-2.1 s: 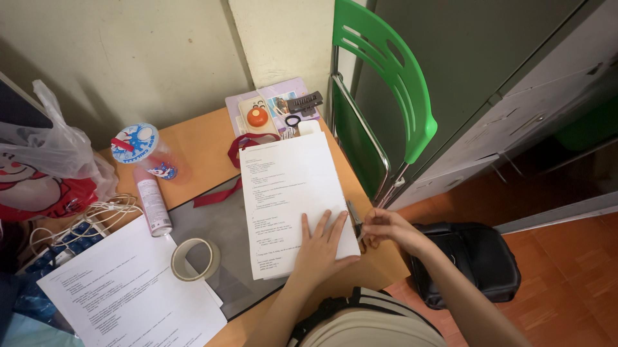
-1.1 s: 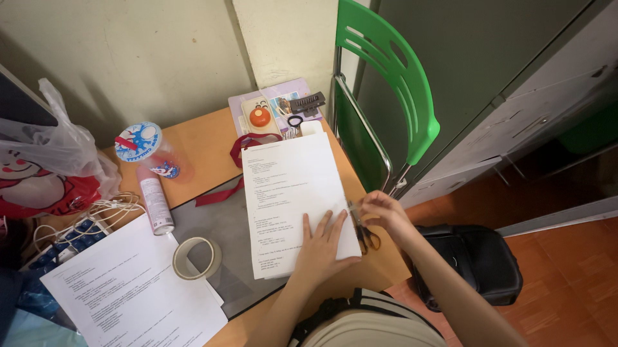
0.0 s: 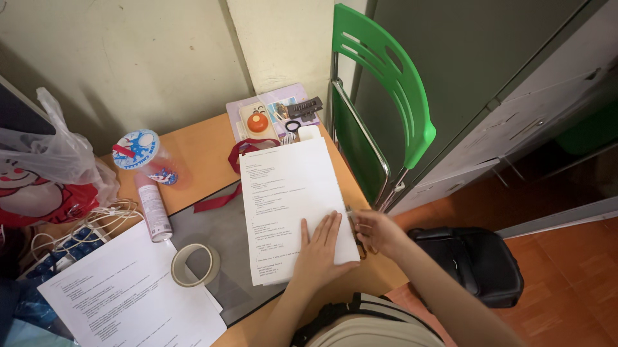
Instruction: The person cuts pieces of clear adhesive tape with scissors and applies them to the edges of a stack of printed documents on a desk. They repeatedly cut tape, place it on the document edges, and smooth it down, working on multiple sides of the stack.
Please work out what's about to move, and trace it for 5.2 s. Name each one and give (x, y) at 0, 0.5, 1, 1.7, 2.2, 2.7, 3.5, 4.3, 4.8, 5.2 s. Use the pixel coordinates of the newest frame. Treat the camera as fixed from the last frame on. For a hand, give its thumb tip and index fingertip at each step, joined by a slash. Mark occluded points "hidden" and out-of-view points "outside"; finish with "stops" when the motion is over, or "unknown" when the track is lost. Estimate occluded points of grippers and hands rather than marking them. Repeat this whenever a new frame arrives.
piece of clear tape: (351, 215) (355, 231) (354, 230) (351, 232) (351, 233) (357, 229) (353, 232) (350, 234) (352, 235) hidden
left hand: (358, 266)/(336, 215) (359, 263)/(338, 214) (358, 264)/(337, 214) (358, 263)/(338, 215) (358, 263)/(339, 216) (358, 261)/(343, 232) (357, 261)/(338, 226) (357, 261)/(345, 231) (357, 261)/(341, 241) (358, 262)/(343, 238)
right hand: (359, 213)/(360, 219) (364, 228)/(362, 232) (361, 228)/(359, 231) (353, 232)/(359, 232) (354, 232)/(359, 231) (368, 230)/(368, 231) (357, 230)/(356, 232) stops

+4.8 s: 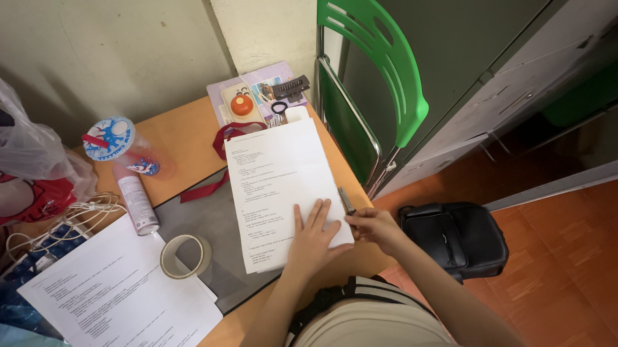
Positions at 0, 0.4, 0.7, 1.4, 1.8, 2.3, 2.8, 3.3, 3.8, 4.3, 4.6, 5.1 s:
roll of clear tape: (185, 256) (185, 256) (185, 256) (185, 256) (185, 256) (176, 257) (180, 254) (177, 253) (199, 256) (245, 241) (252, 235) (261, 229)
left hand: (350, 247)/(334, 227) (352, 248)/(336, 225) (345, 240)/(337, 226) (338, 232)/(332, 224) (314, 228)/(314, 215) (218, 249)/(190, 240) (198, 264)/(199, 269) (196, 258)/(197, 264) (182, 249)/(188, 248) (240, 226)/(243, 228) (247, 218)/(251, 220) (258, 212)/(261, 214)
right hand: (349, 218)/(352, 222) (350, 218)/(347, 222) (351, 218)/(348, 224) (346, 223)/(347, 222) (342, 223)/(349, 221) (324, 203)/(328, 177) (316, 197)/(314, 175) (318, 194)/(317, 175) (312, 190)/(310, 173) (336, 187)/(335, 170) (363, 227)/(369, 220) (368, 228)/(373, 215)

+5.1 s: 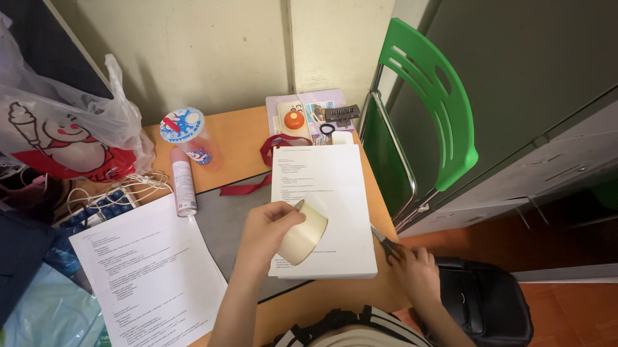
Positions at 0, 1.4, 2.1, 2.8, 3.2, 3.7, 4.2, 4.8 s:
scissors with black and orange handles: (387, 246) (363, 253) (351, 245) (358, 255) (353, 252) (350, 245) (351, 246) (354, 251)
left hand: (300, 217)/(302, 220) (292, 217)/(267, 234) (296, 224)/(273, 242) (296, 226)/(273, 241) (298, 229)/(276, 244) (305, 230)/(283, 247) (307, 233)/(284, 248) (307, 236)/(291, 244)
right hand: (393, 259)/(399, 247) (367, 266)/(357, 264) (359, 271)/(345, 256) (366, 280)/(351, 266) (371, 285)/(345, 260) (364, 278)/(344, 257) (362, 275)/(344, 258) (368, 284)/(346, 260)

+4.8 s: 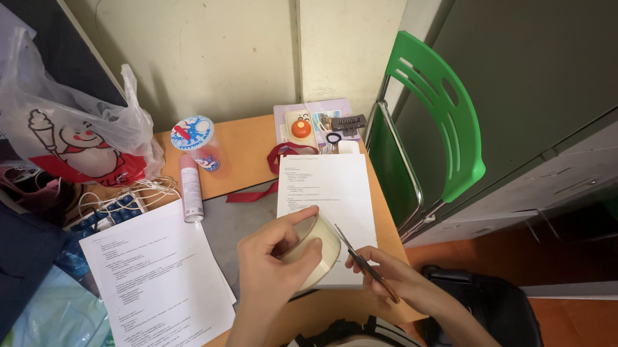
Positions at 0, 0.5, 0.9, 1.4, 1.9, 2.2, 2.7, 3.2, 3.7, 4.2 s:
scissors with black and orange handles: (359, 260) (359, 259) (360, 258) (360, 259) (361, 258) (362, 255) (366, 249) (359, 252) stops
left hand: (313, 243)/(297, 251) (320, 249)/(315, 217) (320, 249)/(315, 217) (318, 251)/(292, 262) (317, 253)/(289, 264) (315, 250)/(287, 262) (314, 234)/(294, 236) (313, 230)/(308, 218) (311, 226)/(310, 225) (313, 228)/(312, 227)
right hand: (373, 293)/(351, 269) (365, 289)/(351, 268) (368, 289)/(353, 268) (375, 290)/(365, 279) (378, 288)/(376, 284) (384, 286)/(381, 281) (377, 276)/(391, 270) (379, 280)/(390, 268) (376, 287)/(381, 254) (374, 293)/(376, 239)

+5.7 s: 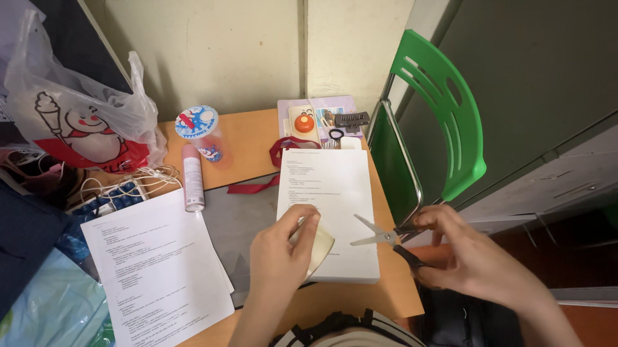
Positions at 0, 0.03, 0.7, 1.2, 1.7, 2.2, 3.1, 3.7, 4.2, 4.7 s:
roll of clear tape: (308, 248) (308, 248) (307, 253) (303, 256) (309, 257) (311, 257) (312, 254) (314, 255) stops
scissors with black and orange handles: (391, 238) (390, 237) (380, 243) (366, 246) (358, 245) (356, 246) (356, 248) (360, 249) stops
left hand: (315, 219)/(314, 216) (314, 219)/(314, 217) (305, 213)/(305, 214) (301, 219)/(301, 221) (312, 220)/(310, 223) (316, 226)/(314, 225) (322, 240)/(321, 222) (323, 244)/(322, 223) (324, 244)/(324, 221) (324, 243)/(326, 217)
right hand: (417, 272)/(415, 225) (415, 273)/(414, 225) (397, 278)/(402, 227) (387, 281)/(381, 244) (380, 276)/(380, 254) (377, 276)/(383, 260) (377, 274)/(382, 265) (381, 273)/(386, 268) (383, 273)/(387, 269) (383, 273)/(390, 274)

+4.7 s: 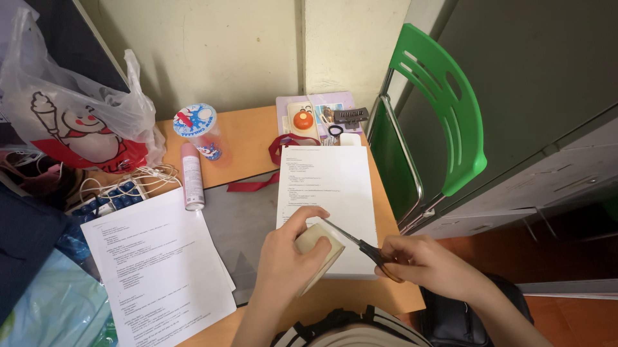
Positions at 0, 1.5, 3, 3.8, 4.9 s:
roll of clear tape: (316, 255) (257, 250) hidden (240, 253) (240, 253)
scissors with black and orange handles: (363, 246) (361, 237) (329, 240) (331, 237) (333, 224)
piece of clear tape: hidden (330, 232) (296, 249) (305, 237) (290, 222)
left hand: (322, 240)/(324, 214) (246, 229)/(244, 209) (296, 241)/(301, 231) (299, 234)/(296, 232) (257, 205)/(273, 202)
right hand: (382, 269)/(389, 270) (381, 268)/(382, 234) (358, 260)/(350, 220) (359, 258)/(354, 223) (357, 247)/(357, 210)

